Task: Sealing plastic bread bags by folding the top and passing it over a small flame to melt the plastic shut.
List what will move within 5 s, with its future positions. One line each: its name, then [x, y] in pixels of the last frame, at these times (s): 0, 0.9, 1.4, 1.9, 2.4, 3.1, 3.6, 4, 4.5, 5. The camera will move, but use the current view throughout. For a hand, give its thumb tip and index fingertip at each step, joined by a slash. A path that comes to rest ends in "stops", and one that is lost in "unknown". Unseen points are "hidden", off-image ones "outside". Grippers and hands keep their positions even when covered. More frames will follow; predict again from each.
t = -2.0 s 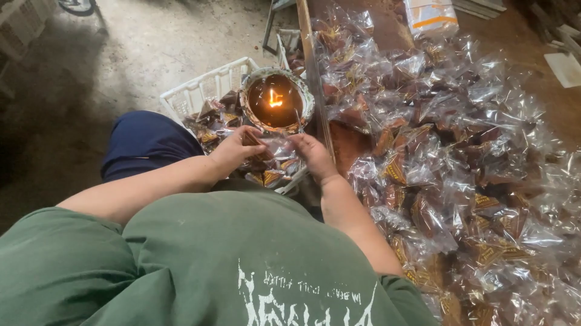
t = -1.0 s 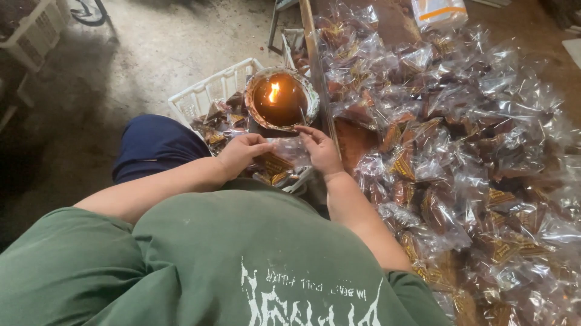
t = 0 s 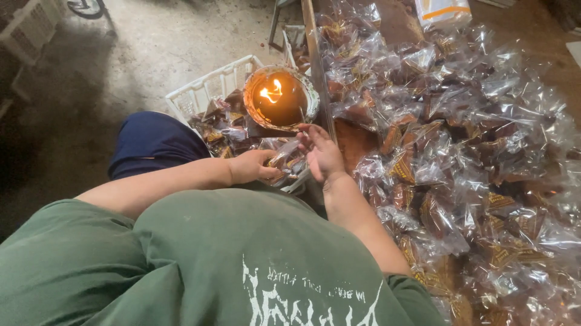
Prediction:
clear bread bag with yellow label: [283, 157] [267, 124] [288, 148] hidden hidden hidden hidden hidden hidden hidden
clear bread bag with yellow label: hidden hidden hidden [354, 117] [347, 113] [275, 158] [279, 158] [278, 161] [283, 152] [283, 152]
left hand: [280, 174]/[279, 165] [272, 115]/[274, 133] [285, 157]/[284, 143] [276, 145]/[270, 137] [269, 139]/[273, 141] [271, 153]/[264, 152] [282, 178]/[278, 155] [283, 185]/[286, 173] [280, 173]/[277, 161] [281, 165]/[276, 158]
right hand: [312, 128]/[307, 124] [323, 126]/[316, 123] [301, 132]/[299, 134] [334, 123]/[343, 115] [348, 125]/[351, 122] [297, 137]/[293, 130] [284, 145]/[287, 149] [279, 149]/[280, 153] [322, 126]/[312, 127] [303, 131]/[302, 140]

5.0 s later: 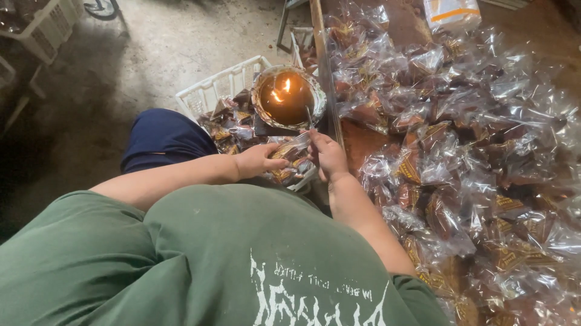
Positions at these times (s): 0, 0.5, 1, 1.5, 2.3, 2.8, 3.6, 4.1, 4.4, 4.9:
clear bread bag with yellow label: [290, 150] [294, 147] [280, 115] [294, 143] [278, 147] [278, 147] [278, 147] [278, 147] [278, 147] hidden
left hand: [288, 163]/[283, 156] [290, 159]/[287, 158] [282, 110]/[285, 126] [294, 156]/[291, 153] [227, 119]/[216, 118] [237, 146]/[234, 142] [120, 108]/[114, 124] [104, 159]/[103, 183] [103, 169]/[103, 192] [151, 177]/[147, 166]
right hand: [310, 129]/[309, 138] [310, 128]/[307, 138] [333, 125]/[321, 124] [305, 134]/[303, 135] [300, 140]/[301, 148] [292, 157]/[291, 154] [290, 159]/[288, 156] [288, 158]/[285, 157] [289, 157]/[285, 155] [295, 155]/[290, 152]

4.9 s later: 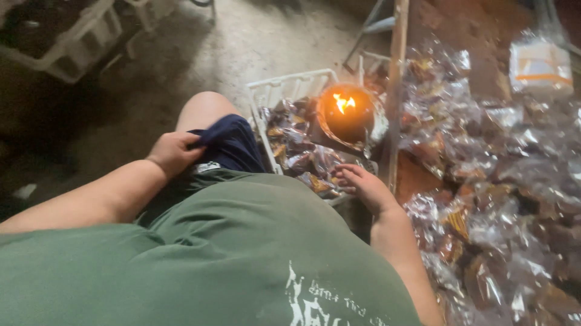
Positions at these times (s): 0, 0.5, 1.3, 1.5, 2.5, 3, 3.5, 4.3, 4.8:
clear bread bag with yellow label: hidden hidden hidden hidden [396, 135] [328, 153] [326, 157] [323, 166] [332, 163]
left hand: [204, 150]/[204, 140] [264, 166]/[262, 167] [264, 171]/[259, 170] [263, 172]/[259, 170] [301, 126]/[302, 142] [321, 157]/[322, 135] [321, 151]/[321, 141] [320, 180]/[324, 157] [320, 174]/[318, 168]
right hand: [343, 169]/[337, 165] [342, 166]/[337, 161] [339, 167]/[336, 164] [362, 158]/[358, 150] [392, 148]/[410, 138] [347, 155]/[341, 160] [340, 161]/[346, 143] [333, 161]/[331, 161] [361, 151]/[356, 151]

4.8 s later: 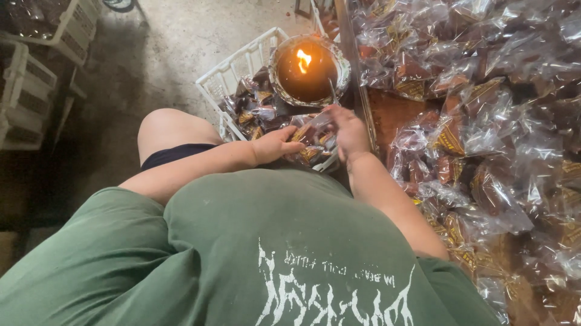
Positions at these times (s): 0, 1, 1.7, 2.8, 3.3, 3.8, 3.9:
clear bread bag with yellow label: [448, 137] [448, 137] [455, 133] [303, 129] [306, 142] [301, 141] [305, 144]
left hand: [304, 145]/[301, 139] [295, 128]/[289, 109] [293, 132]/[293, 127] [308, 145]/[306, 119] [309, 145]/[306, 129] [287, 137]/[300, 124] [311, 163]/[306, 142]
right hand: [332, 108]/[328, 110] [317, 120]/[317, 123] [419, 123]/[456, 103] [304, 137]/[331, 103] [318, 130]/[322, 105] [315, 130]/[316, 133] [316, 132]/[317, 136]

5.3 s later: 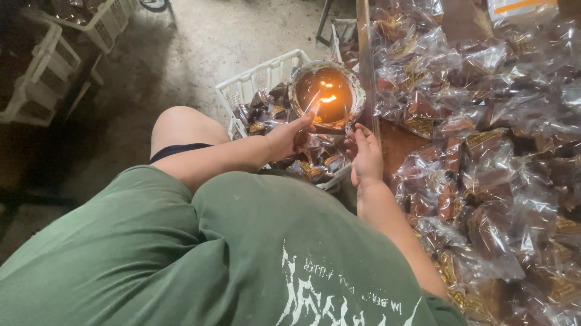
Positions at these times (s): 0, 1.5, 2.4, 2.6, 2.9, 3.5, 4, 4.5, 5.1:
clear bread bag with yellow label: hidden [317, 159] [291, 143] [295, 152] [305, 160] [298, 161] [292, 163] [306, 154] [298, 149]
left hand: [310, 114]/[314, 129] [316, 160]/[310, 154] [282, 143]/[283, 136] [285, 156]/[287, 150] [293, 159]/[297, 154] [292, 158]/[295, 154] [281, 156]/[281, 151] [294, 160]/[301, 147] [301, 153]/[310, 141]
right hand: [360, 130]/[358, 126] [328, 157]/[327, 139] [351, 167]/[385, 141] [366, 167]/[387, 144] [369, 168]/[388, 151] [358, 162]/[383, 145] [436, 170]/[467, 186] [332, 152]/[355, 129] [301, 141]/[301, 142]

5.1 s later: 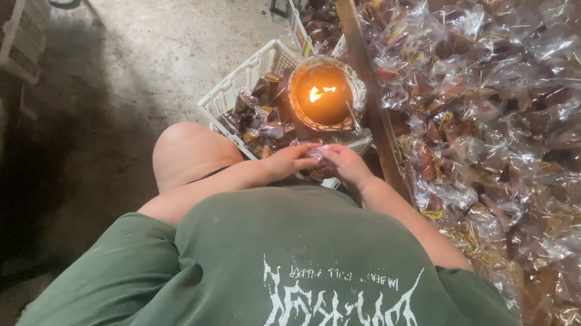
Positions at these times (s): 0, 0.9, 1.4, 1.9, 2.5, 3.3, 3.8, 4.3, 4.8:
clear bread bag with yellow label: [316, 160] [311, 143] hidden hidden hidden hidden hidden hidden hidden
clear bread bag with yellow label: hidden hidden [442, 128] [402, 134] [309, 155] [318, 135] [307, 152] hidden hidden
clear bread bag with yellow label: hidden hidden hidden hidden hidden hidden hidden [410, 152] [315, 153]
left hand: [321, 165]/[323, 148] [303, 149]/[298, 128] [308, 161]/[307, 155] [308, 149]/[312, 154] [304, 147]/[303, 144] [314, 156]/[309, 142] [307, 151]/[307, 144] [280, 141]/[277, 134] [309, 179]/[316, 145]
right hand: [319, 152]/[316, 151] [322, 127]/[323, 140] [429, 140]/[449, 129] [417, 133]/[424, 135] [317, 159]/[319, 152] [324, 116]/[324, 119] [311, 151]/[311, 155] [412, 163]/[426, 150] [325, 153]/[319, 155]

